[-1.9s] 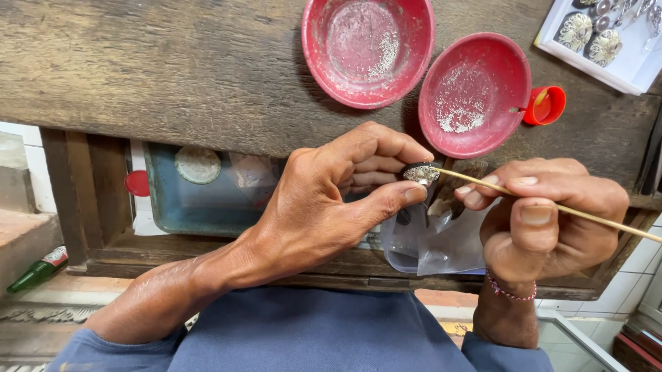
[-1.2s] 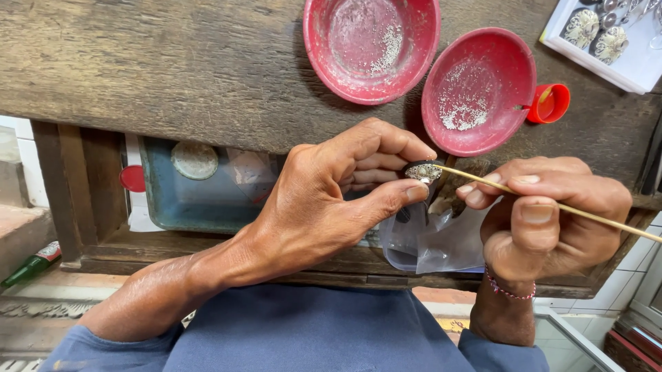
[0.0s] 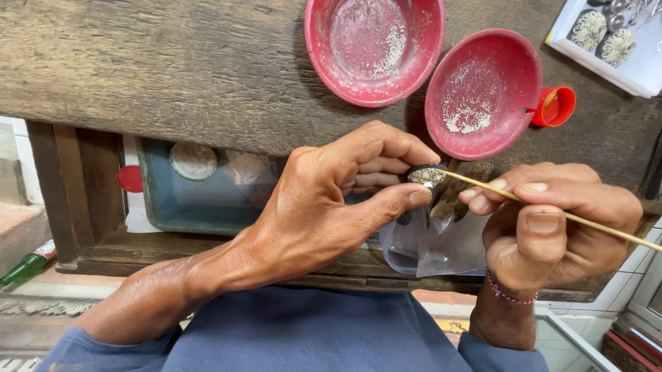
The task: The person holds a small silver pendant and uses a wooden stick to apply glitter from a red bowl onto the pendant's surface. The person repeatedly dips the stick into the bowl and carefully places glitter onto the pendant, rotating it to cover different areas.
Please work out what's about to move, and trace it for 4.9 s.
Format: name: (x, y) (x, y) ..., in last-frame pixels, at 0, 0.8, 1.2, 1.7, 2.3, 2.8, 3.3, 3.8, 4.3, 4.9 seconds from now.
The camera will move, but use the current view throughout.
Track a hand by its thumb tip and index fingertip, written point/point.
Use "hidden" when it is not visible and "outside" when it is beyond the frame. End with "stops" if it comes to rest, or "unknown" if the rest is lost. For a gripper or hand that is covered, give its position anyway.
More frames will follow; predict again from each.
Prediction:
round silver filigree pendant: (426, 176) (424, 175) (425, 176) (425, 176) (425, 176) (426, 176) (430, 172) (434, 171) (413, 186) (489, 192)
thin wooden stick: (552, 211) (550, 209) (549, 209) (547, 207) (548, 209) (550, 209) (575, 205) (597, 215) (660, 248) outside
left hand: (427, 197)/(430, 160) (425, 197)/(430, 162) (425, 197)/(428, 161) (425, 199)/(430, 160) (425, 197)/(430, 159) (426, 196)/(430, 161) (427, 194)/(435, 151) (433, 195)/(434, 156) (408, 210)/(419, 162) (489, 216)/(506, 152)
right hand: (541, 203)/(532, 187) (541, 200)/(535, 189) (540, 199)/(534, 188) (541, 201)/(534, 190) (543, 199)/(532, 189) (540, 197)/(526, 188) (566, 194)/(545, 183) (573, 197)/(558, 185) (626, 199)/(595, 175) (629, 169)/(648, 149)

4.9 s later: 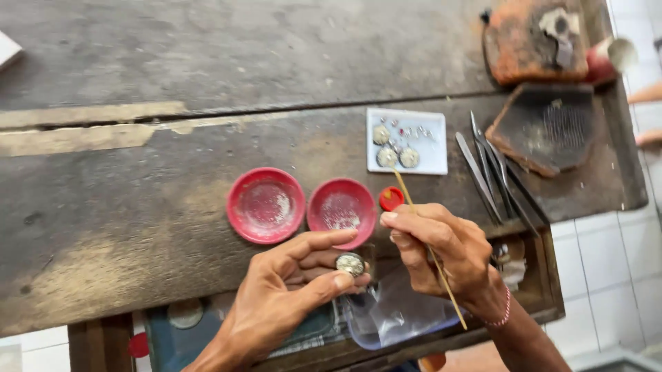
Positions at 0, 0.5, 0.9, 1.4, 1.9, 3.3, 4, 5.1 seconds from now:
round silver filigree pendant: (350, 265) (345, 268) (347, 271) (340, 270) (338, 264) (342, 267) (339, 265) (333, 260)
thin wooden stick: (430, 249) (387, 227) (369, 232) (362, 227) (366, 214) stops
left hand: (349, 280)/(356, 237) (342, 282)/(352, 230) (344, 286)/(348, 231) (333, 286)/(345, 226) (334, 280)/(338, 216) (339, 283)/(337, 218) (337, 280)/(335, 217) (332, 276)/(329, 214)
right hand: (400, 229)/(393, 220) (358, 229)/(352, 207) (340, 231)/(335, 215) (339, 224)/(334, 210) (339, 211)/(338, 199) (338, 206)/(342, 203) (352, 203)/(338, 195) (342, 209)/(336, 204)

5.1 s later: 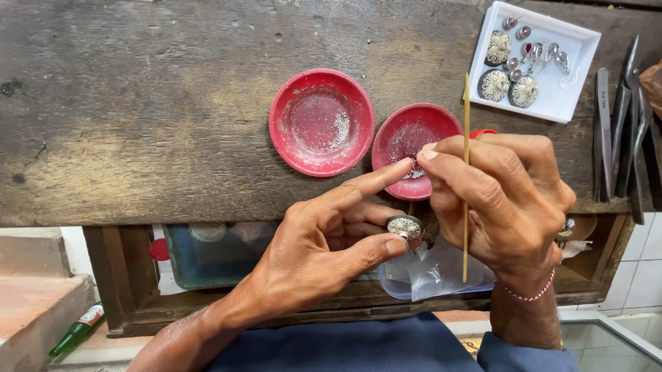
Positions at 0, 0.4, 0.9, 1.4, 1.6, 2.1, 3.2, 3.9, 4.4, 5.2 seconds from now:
round silver filigree pendant: (404, 226) (411, 233) (407, 228) (393, 215) (388, 214) (386, 216) (383, 214) stops
thin wooden stick: (467, 178) (461, 180) (468, 173) (465, 175) (459, 176) (463, 188) (486, 179) (502, 171) (538, 177) (524, 172)
left hand: (402, 247)/(409, 163) (406, 251)/(414, 170) (404, 250)/(411, 173) (393, 235)/(399, 178) (390, 232)/(397, 182) (389, 233)/(398, 192) (386, 232)/(388, 199) (386, 227)/(395, 188) (380, 230)/(390, 184) (391, 233)/(391, 188)
right hand: (434, 163)/(425, 153) (424, 165)/(428, 154) (434, 156)/(432, 147) (433, 156)/(430, 153) (434, 171)/(424, 153) (424, 177)/(425, 164) (451, 164)/(453, 156) (467, 158)/(471, 148) (508, 170)/(508, 160) (495, 163)/(491, 153)

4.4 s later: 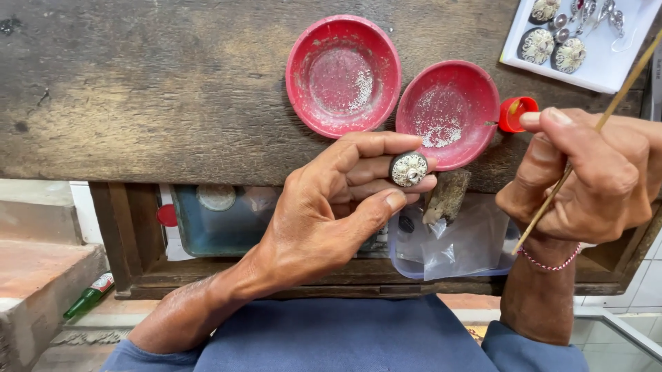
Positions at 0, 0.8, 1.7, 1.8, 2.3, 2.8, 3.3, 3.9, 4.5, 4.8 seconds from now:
round silver filigree pendant: (409, 169) (409, 175) (404, 177) (405, 175) (405, 176) (406, 184) stops
thin wooden stick: (589, 142) (572, 136) (625, 136) (651, 152) (655, 159) (640, 154) (636, 154) (631, 153) (629, 150) (631, 147)
left hand: (402, 196)/(416, 147) (413, 201)/(417, 151) (410, 203)/(411, 158) (407, 203)/(410, 156) (407, 207)/(410, 158) (408, 215)/(410, 169) (410, 213)/(410, 172) (411, 206)/(415, 173) stops
right hand: (554, 133)/(553, 124) (539, 126)/(534, 115) (595, 130)/(610, 102) (637, 138)/outside (626, 136)/(630, 124) (604, 127)/(601, 129) (592, 125)/(590, 128) (595, 126)/(590, 129) (594, 124)/(591, 127) (605, 127)/(605, 128)

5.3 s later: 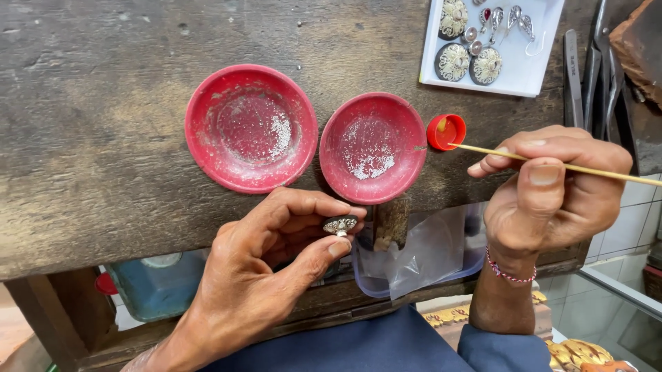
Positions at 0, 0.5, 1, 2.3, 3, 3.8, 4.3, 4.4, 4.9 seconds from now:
thin wooden stick: (559, 165) (492, 216) (461, 237) (459, 230) (465, 230) (472, 188) stops
left hand: (344, 247)/(346, 214) (339, 252)/(337, 217) (341, 253)/(342, 220) (341, 247)/(347, 214) (341, 248)/(345, 214) (336, 241)/(343, 204) stops
right hand: (545, 153)/(537, 146) (496, 215)/(489, 204) (435, 230)/(434, 217) (424, 223)/(423, 211) (425, 224)/(419, 212) (444, 177)/(445, 172) stops

